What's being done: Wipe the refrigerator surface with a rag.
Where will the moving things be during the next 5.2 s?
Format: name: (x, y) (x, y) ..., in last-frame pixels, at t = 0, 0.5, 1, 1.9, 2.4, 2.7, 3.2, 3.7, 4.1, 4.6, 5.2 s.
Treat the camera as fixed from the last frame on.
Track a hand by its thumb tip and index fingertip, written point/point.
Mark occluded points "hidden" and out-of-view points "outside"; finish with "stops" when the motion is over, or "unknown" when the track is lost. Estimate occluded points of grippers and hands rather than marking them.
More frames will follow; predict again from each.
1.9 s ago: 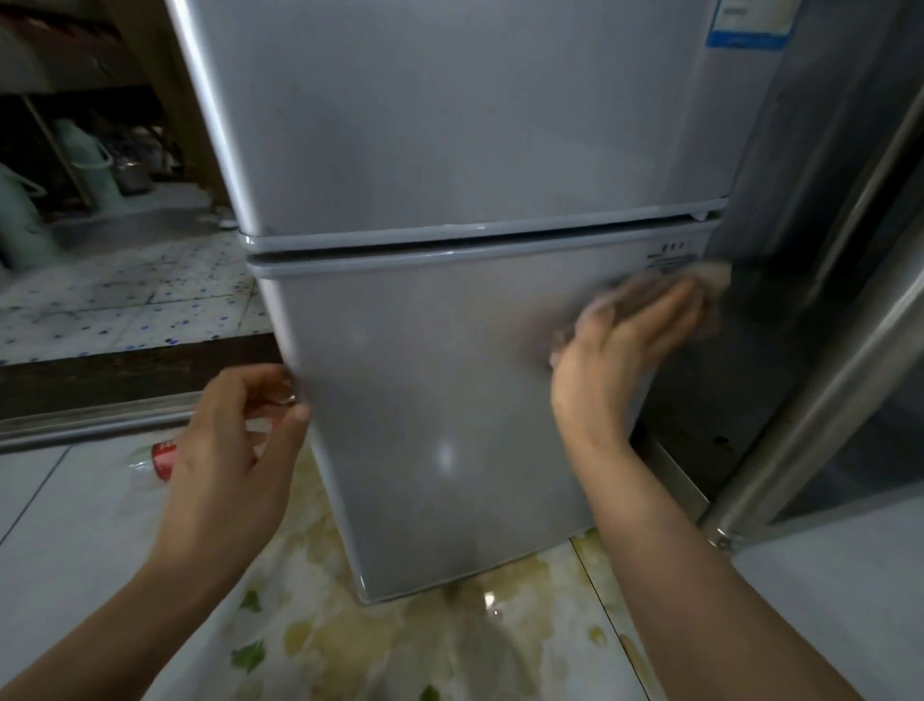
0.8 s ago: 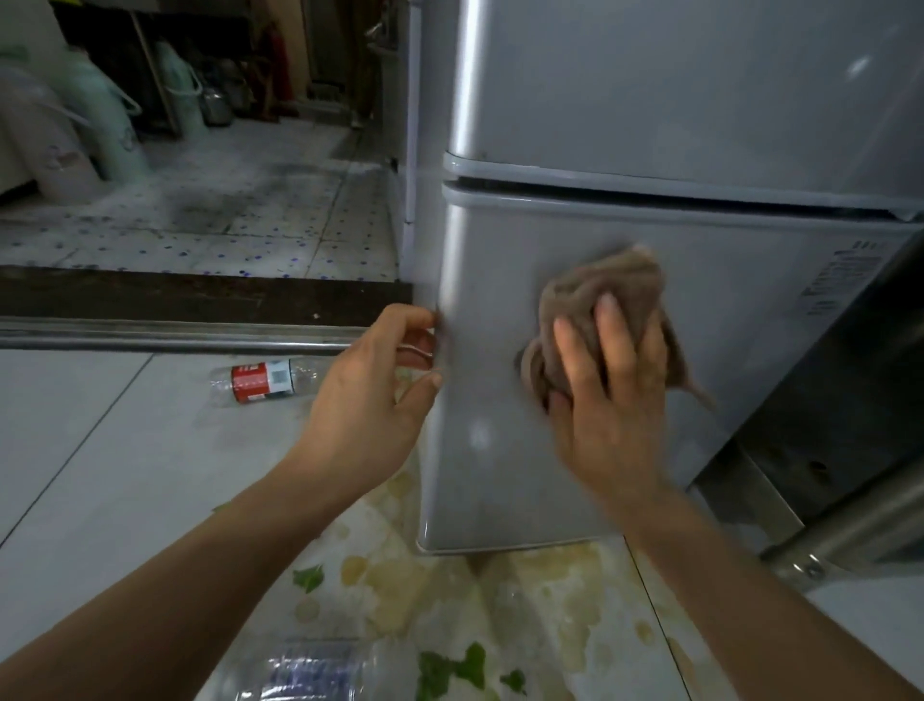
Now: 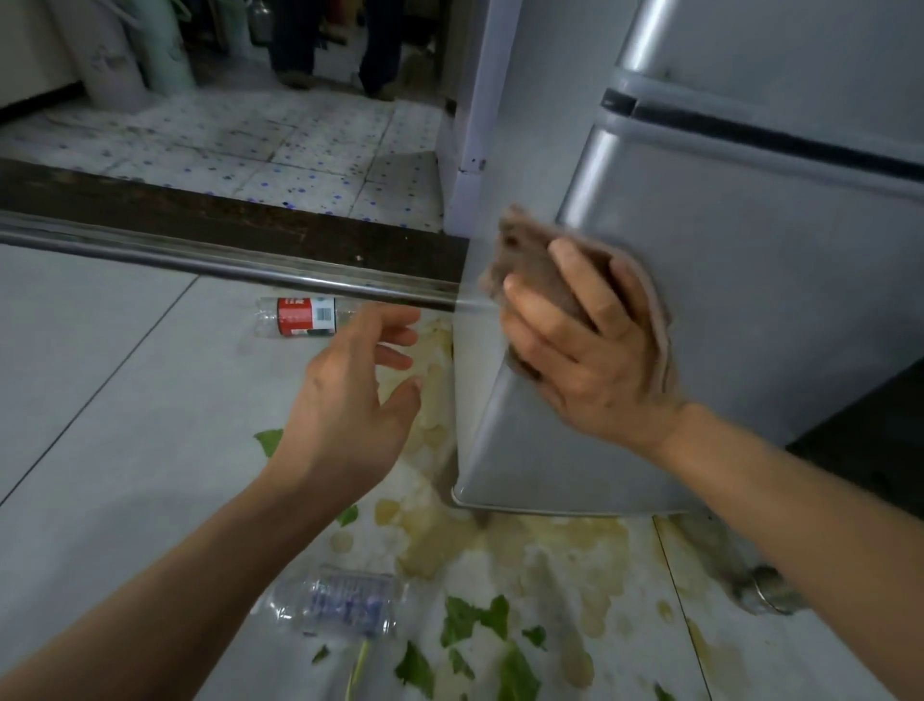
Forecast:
brown cleaning rag: (575, 296) (565, 372) (610, 428) (765, 405) (817, 385) (745, 451) (753, 460) (615, 467) (701, 477) (551, 478) (470, 457)
left hand: (422, 373)/(418, 308) (453, 422)/(457, 358) (531, 366)/(512, 341) (535, 360)/(516, 339) (535, 363)/(510, 340) (535, 362)/(513, 340) (532, 359)/(517, 339) (504, 407)/(496, 394) (501, 409)/(490, 392) (461, 421)/(481, 397) (393, 421)/(410, 402)
right hand: (540, 308)/(522, 276) (557, 386)/(518, 369) (617, 432)/(564, 432) (733, 390)/(790, 384) (807, 388)/(873, 369) (738, 453)/(784, 439) (713, 455)/(814, 429) (592, 467)/(650, 452) (667, 471)/(721, 459) (561, 480)/(581, 462) (489, 458)/(517, 456)

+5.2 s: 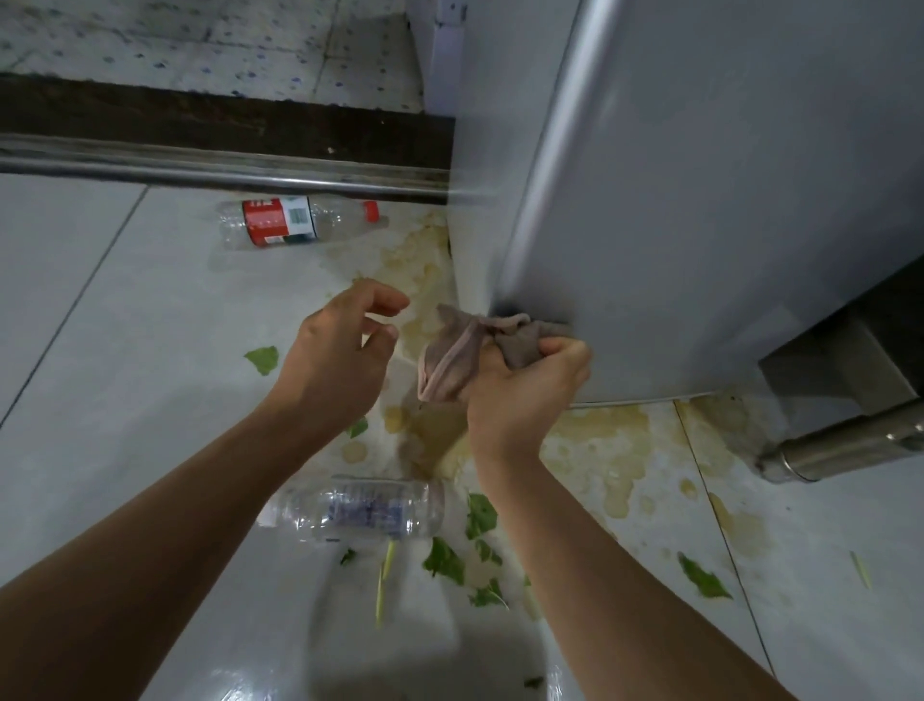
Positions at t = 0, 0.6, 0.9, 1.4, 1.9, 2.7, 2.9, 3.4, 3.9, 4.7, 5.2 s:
brown cleaning rag: (481, 351) (454, 401) (559, 407) (520, 401) (699, 399) (653, 407) (618, 412) (511, 425) (444, 434) (384, 338) hidden
left hand: (388, 316)/(406, 294) (412, 351)/(424, 335) (481, 366)/(478, 329) (501, 338)/(482, 327) (502, 343)/(482, 319) (501, 343)/(481, 326) (501, 341)/(481, 325) (477, 349)/(491, 330) (402, 362)/(415, 335) (174, 331)/(204, 283) unknown
right hand: (502, 351)/(534, 345) (457, 383)/(498, 392) (569, 392)/(579, 385) (550, 390)/(564, 385) (713, 379)/(723, 380) (674, 396)/(688, 393) (634, 403)/(646, 394) (543, 410)/(541, 401) (464, 428)/(454, 422) (392, 345)/(376, 323) unknown

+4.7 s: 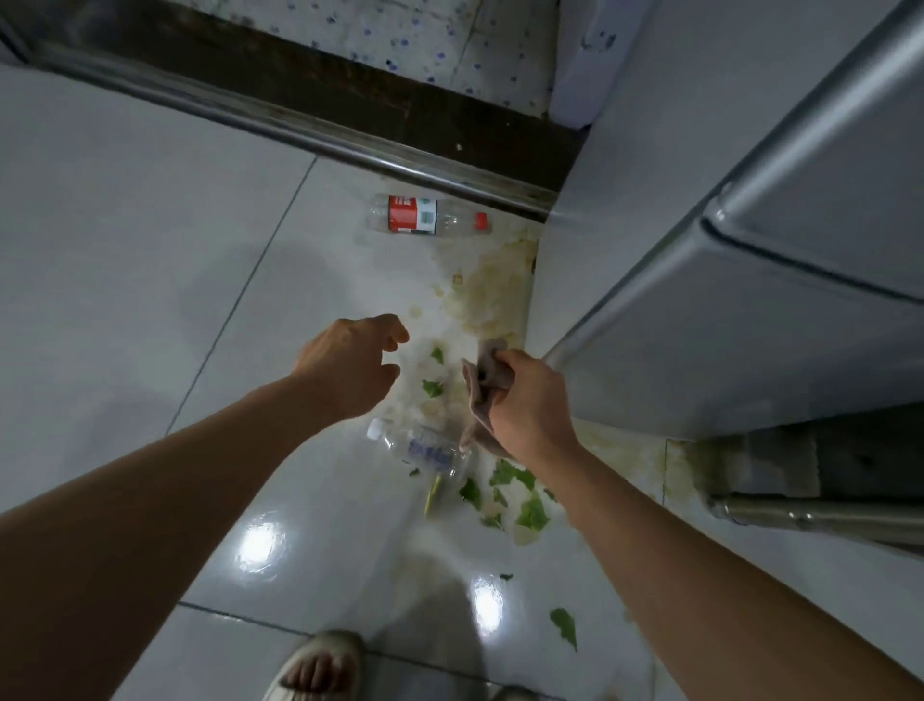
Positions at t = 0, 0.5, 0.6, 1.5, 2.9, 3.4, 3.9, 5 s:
brown cleaning rag: (488, 384) (443, 137) outside hidden outside outside outside outside
left hand: (394, 362)/(406, 333) outside outside unknown
right hand: (492, 391)/(485, 373) (458, 116)/(455, 47) outside unknown

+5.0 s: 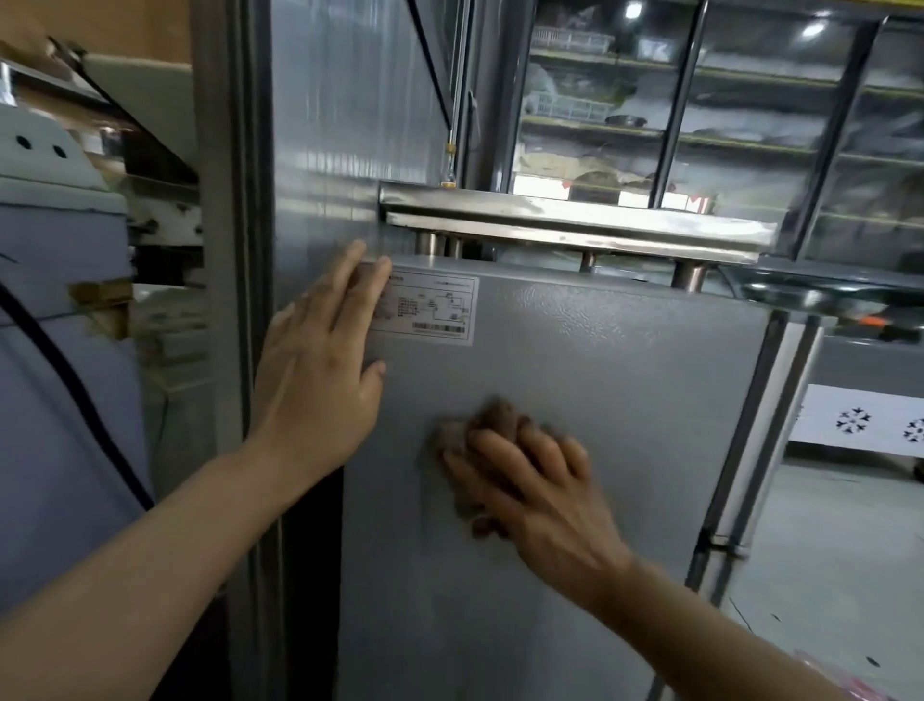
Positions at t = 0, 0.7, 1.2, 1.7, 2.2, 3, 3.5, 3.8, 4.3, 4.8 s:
brown cleaning rag: (488, 463) (411, 288) (373, 462) (396, 564) (501, 473) (596, 541) (649, 550) (759, 355) (678, 583) (607, 584)
left hand: (376, 365)/(377, 259) (329, 424)/(306, 318) (258, 487)/(230, 383) (310, 558)/(287, 459) (399, 489)/(336, 422) (415, 505)/(349, 434) (457, 537)/(453, 436) (513, 522)/(513, 427) (476, 590)/(497, 495) (472, 591)/(496, 501)
right hand: (487, 490)/(456, 439) (375, 310)/(374, 247) (377, 492)/(333, 448) (414, 614)/(365, 565) (461, 508)/(464, 446) (596, 559)/(591, 499) (634, 599)/(649, 509) (736, 361)/(793, 292) (648, 613)/(679, 555) (595, 616)/(590, 555)

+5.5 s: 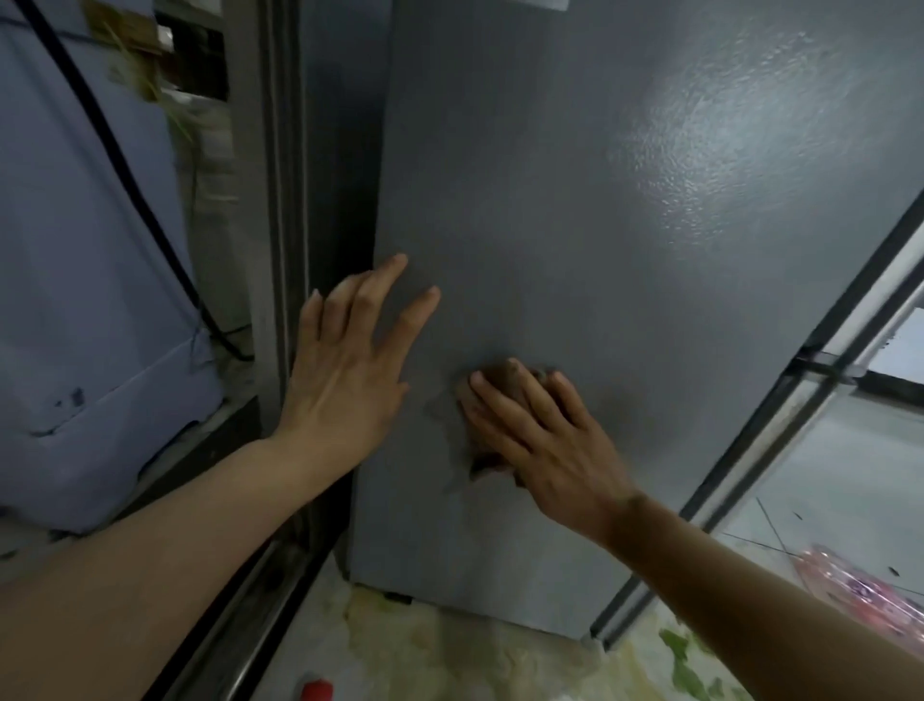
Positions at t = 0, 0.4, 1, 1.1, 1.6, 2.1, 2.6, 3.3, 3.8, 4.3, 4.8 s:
brown cleaning rag: (505, 419) (521, 305) (421, 345) (402, 404) (387, 346) (428, 369) (484, 500) (600, 480) (631, 529) (639, 552) (643, 525)
left hand: (398, 391)/(419, 284) (377, 413)/(376, 299) (337, 412)/(329, 324) (327, 419)/(314, 329) (307, 461)/(300, 373) (348, 466)/(331, 377) (399, 446)/(370, 374) (399, 466)/(363, 406) (408, 463)/(358, 403) (402, 480)/(349, 422) (390, 503)/(352, 445)
right hand: (516, 447)/(471, 390) (501, 321)/(504, 271) (420, 366)/(395, 322) (416, 422)/(374, 393) (375, 360)/(353, 330) (441, 377)/(402, 334) (532, 512)/(466, 477) (603, 518)/(586, 464) (664, 549)/(631, 512) (639, 571)/(655, 522) (625, 534)/(668, 494)

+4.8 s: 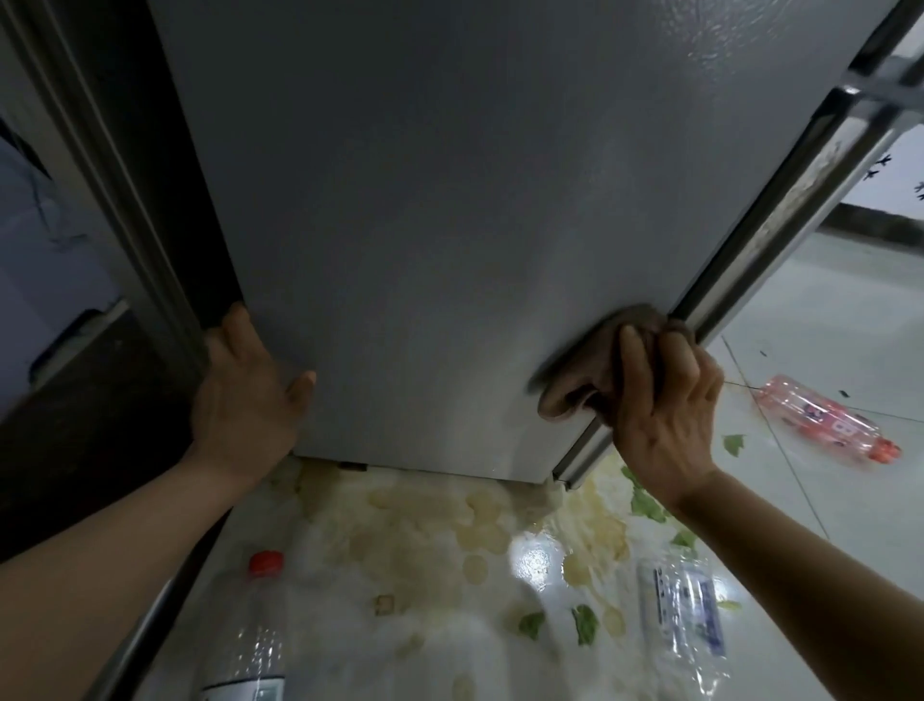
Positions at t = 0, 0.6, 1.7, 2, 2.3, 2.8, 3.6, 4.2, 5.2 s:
brown cleaning rag: (606, 361) (503, 343) (315, 343) (288, 362) (284, 386) (353, 452) (451, 460) (381, 467) (523, 407)
left hand: (310, 369)/(247, 304) (295, 379)/(260, 292) (231, 409)/(227, 337) (192, 421)/(191, 357) (199, 446)/(202, 387) (248, 459)/(249, 395) (274, 461)/(280, 393) (283, 467)/(285, 387) (354, 452)/(415, 394)
right hand: (586, 374)/(638, 321) (489, 359)/(495, 308) (325, 362)/(280, 335) (297, 369)/(247, 339) (303, 412)/(259, 385) (385, 451)/(328, 454) (497, 449)/(428, 477) (415, 476)/(358, 474) (568, 414)/(502, 402)

